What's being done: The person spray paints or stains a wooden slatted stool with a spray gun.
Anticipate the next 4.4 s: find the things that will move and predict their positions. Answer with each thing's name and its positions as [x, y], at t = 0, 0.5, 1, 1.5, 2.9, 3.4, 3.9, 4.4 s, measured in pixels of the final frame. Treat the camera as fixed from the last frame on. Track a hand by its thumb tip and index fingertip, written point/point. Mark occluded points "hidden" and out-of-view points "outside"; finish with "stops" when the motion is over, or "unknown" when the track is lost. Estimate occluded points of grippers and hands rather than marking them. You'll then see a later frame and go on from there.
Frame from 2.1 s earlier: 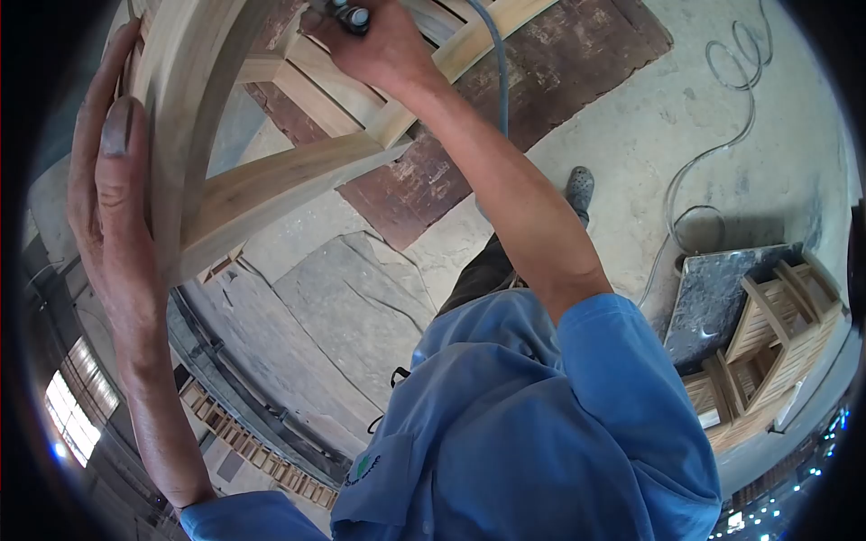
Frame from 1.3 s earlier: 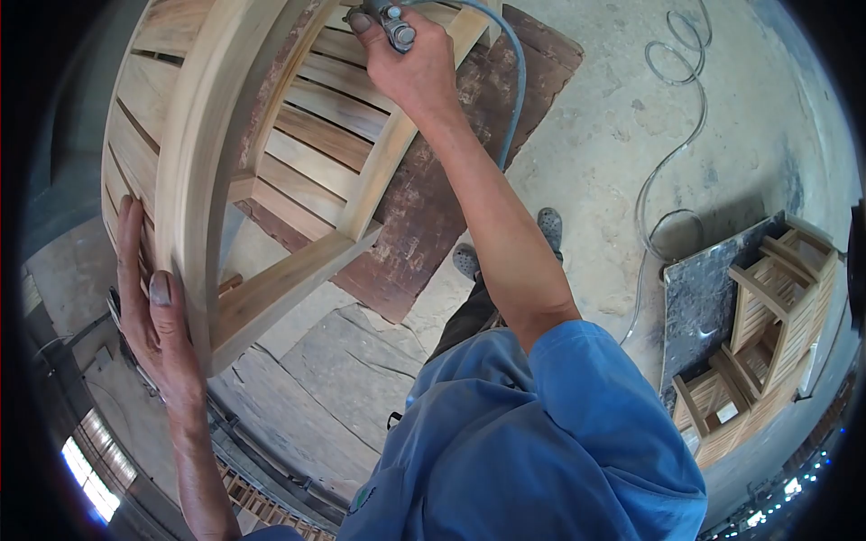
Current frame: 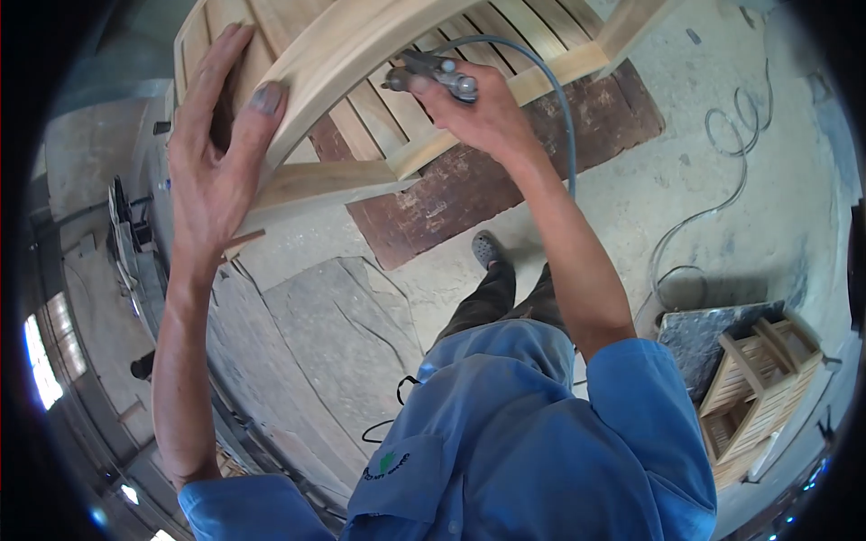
wooden slatted stool: [379, 74] [485, 97] [481, 119] [491, 147] hidden [466, 148] [474, 152] [484, 137]
metal spray gun with hose: [433, 73] [470, 126] [536, 153] [556, 136] hidden [565, 84] [581, 99] [635, 149]
left hand: [275, 91]/[243, 33] [293, 130]/[227, 57] [304, 146]/[222, 59] [292, 148]/[217, 74] unknown
right hand: [407, 92]/[415, 84] [449, 155]/[458, 127] [517, 182]/[518, 144] [533, 165]/[534, 127] unknown

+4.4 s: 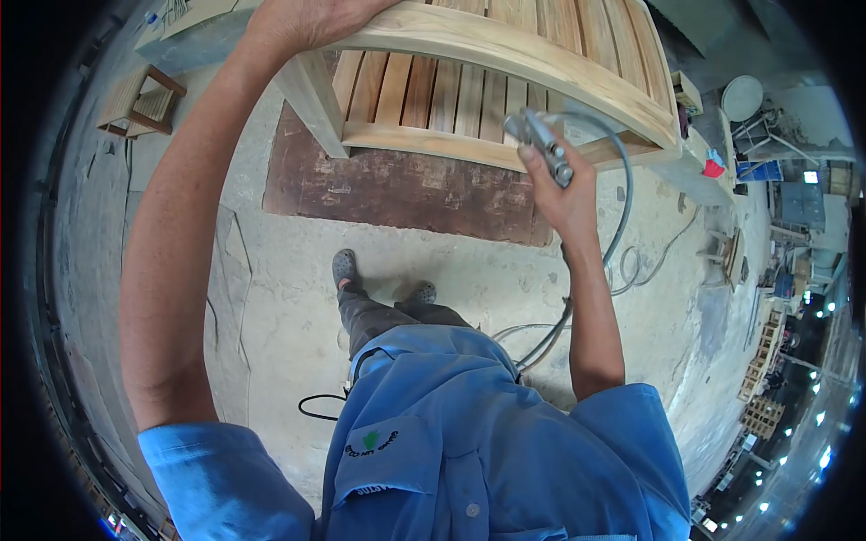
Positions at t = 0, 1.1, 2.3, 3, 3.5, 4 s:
wooden slatted stool: [480, 65] [461, 42] [486, 43] [484, 41] [488, 36] hidden
metal spray gun with hose: [540, 143] [443, 188] [548, 113] [550, 171] [580, 143] [583, 91]
right hand: [516, 155]/[529, 135] [424, 207]/[443, 166] [527, 115]/[547, 102] [534, 166]/[552, 147] [563, 141]/[577, 128] [563, 90]/[585, 83]

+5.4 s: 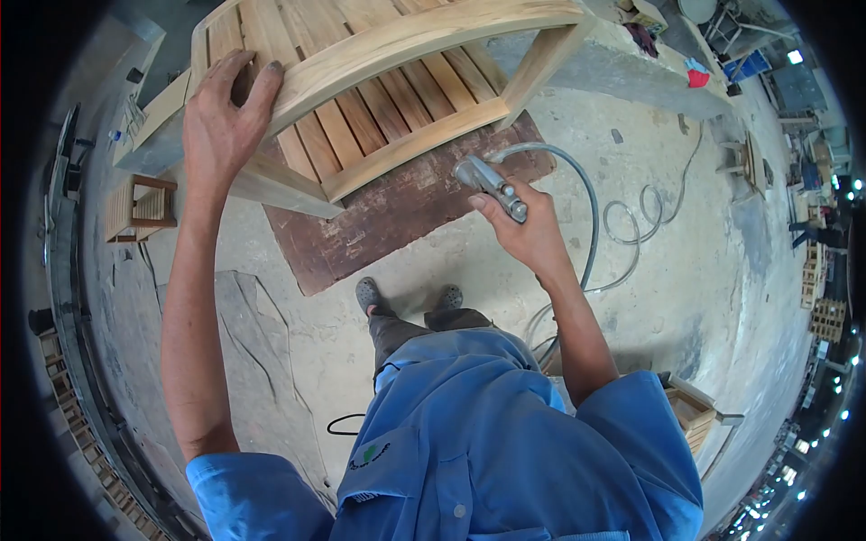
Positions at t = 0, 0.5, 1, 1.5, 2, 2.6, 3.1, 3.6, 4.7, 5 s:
wooden slatted stool: [379, 84] [398, 79] [392, 71] [395, 56] [398, 53] [375, 27] [375, 10] [363, 5] outside outside
metal spray gun with hose: [491, 185] [547, 195] [524, 266] [644, 279] [576, 299] [529, 256] [550, 206] [395, 235] [541, 32] outside
left hand: [272, 67]/[247, 55] [272, 68]/[252, 55] [199, 164]/[221, 143] [269, 211]/[279, 197] [277, 171]/[270, 159] [238, 43]/[216, 46] [237, 14]/[224, 17] [235, 12]/[219, 16] [233, 18]/[212, 23] [231, 25]/[209, 33]
right hand: [477, 198]/[493, 168] [537, 205]/[547, 183] [522, 292]/[519, 246] [630, 304]/[640, 260] [554, 305]/[585, 273] [516, 266]/[529, 233] [535, 209]/[552, 187] [389, 258]/[400, 211] [507, 46]/[554, 12] outside

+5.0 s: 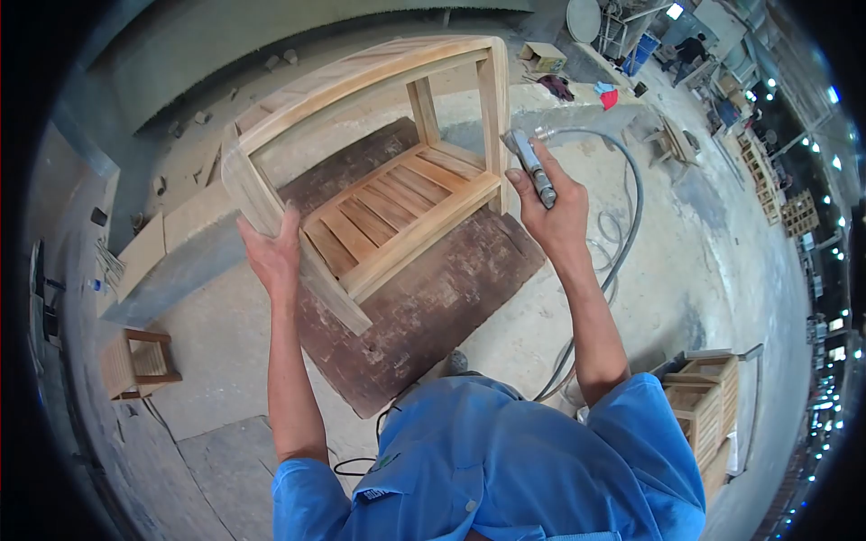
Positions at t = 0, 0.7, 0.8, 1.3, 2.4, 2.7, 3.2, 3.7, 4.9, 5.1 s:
wooden slatted stool: [372, 176] [376, 174] [379, 173] [406, 164] [403, 168] [402, 169] [398, 169] [418, 168] [394, 165] [397, 165]
metal spray gun with hose: [529, 164] [587, 188] [567, 224] [506, 247] [508, 215] [508, 207] [468, 326] [548, 274] [545, 322] [538, 315]
left hand: [289, 205]/[253, 207] [285, 189]/[256, 189] [283, 187]/[247, 181] [340, 79]/[321, 76] unknown
right hand: [511, 177]/[533, 148] [564, 203]/[590, 169] [555, 234]/[564, 202] [508, 275]/[499, 223] unknown

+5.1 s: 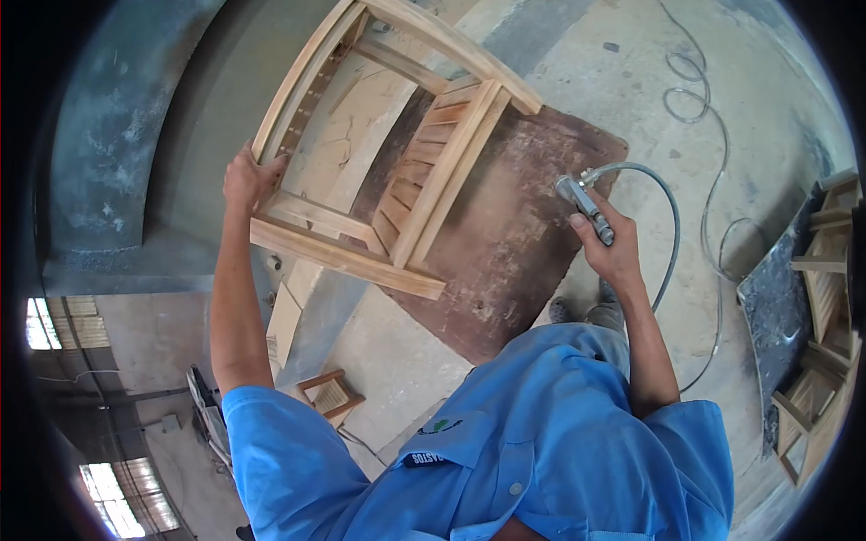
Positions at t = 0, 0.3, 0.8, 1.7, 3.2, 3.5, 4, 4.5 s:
wooden slatted stool: [379, 142] [388, 140] [379, 137] [354, 192] [411, 224] [413, 221] [423, 223] [423, 223]
metal spray gun with hose: [583, 206] [488, 232] [377, 195] [550, 301] [569, 396] [692, 374] [644, 454] [637, 384]
worn brown turntable board: [484, 216] [484, 216] [484, 216] [470, 261] [490, 230] [490, 231] [497, 219] [497, 219]
left hand: [284, 156]/[254, 140] [282, 147]/[259, 139] [300, 153]/[285, 139] [330, 267]/[281, 251] [487, 323]/[450, 321] [490, 331]/[461, 323] [534, 373]/[522, 367] [550, 393]/[539, 391]
right hand: [572, 219]/[581, 192] [488, 246]/[487, 217] [380, 220]/[380, 195] [559, 314]/[552, 278] [594, 433]/[532, 361] [708, 413]/[672, 343] [657, 496]/[631, 422] [645, 407]/[629, 369]

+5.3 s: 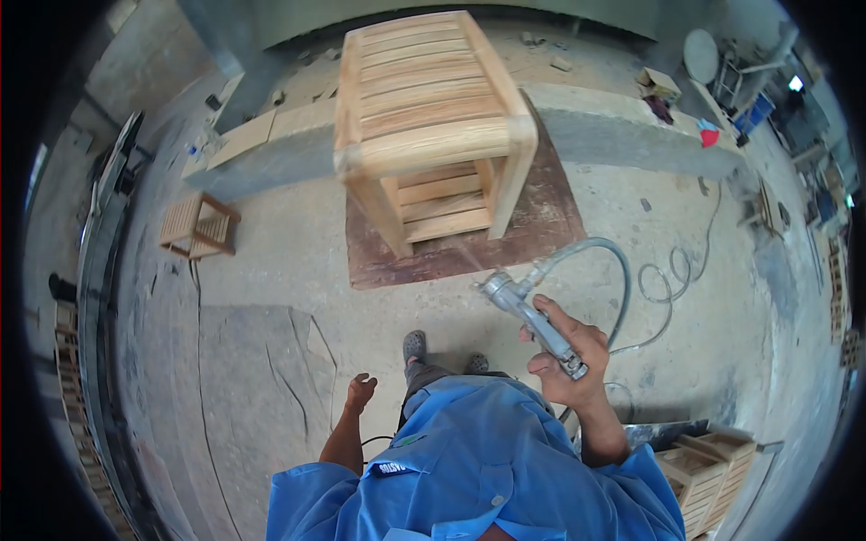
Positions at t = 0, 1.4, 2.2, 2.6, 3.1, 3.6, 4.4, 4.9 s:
wooden slatted stool: [433, 128] [433, 128] [424, 123] [417, 86] [406, 51] [400, 44] [400, 43] [387, 34]
metal spray gun with hose: [532, 322] [649, 297] [527, 252] [520, 260] [495, 186] [432, 151] [496, 139] [422, 146]
left hand: [374, 379]/[365, 372] [371, 342]/[365, 338] [381, 207]/[375, 194] [347, 75]/[343, 79] [349, 2]/[342, 24] outside/[339, 15] outside/[340, 12] [351, 3]/[329, 6]
right hand: [521, 363]/[541, 296] [647, 332]/[653, 284] [504, 276]/[530, 249] [509, 268]/[530, 254] [478, 195]/[508, 176] [413, 162]/[443, 139] [479, 147]/[505, 132] [406, 152]/[430, 135]

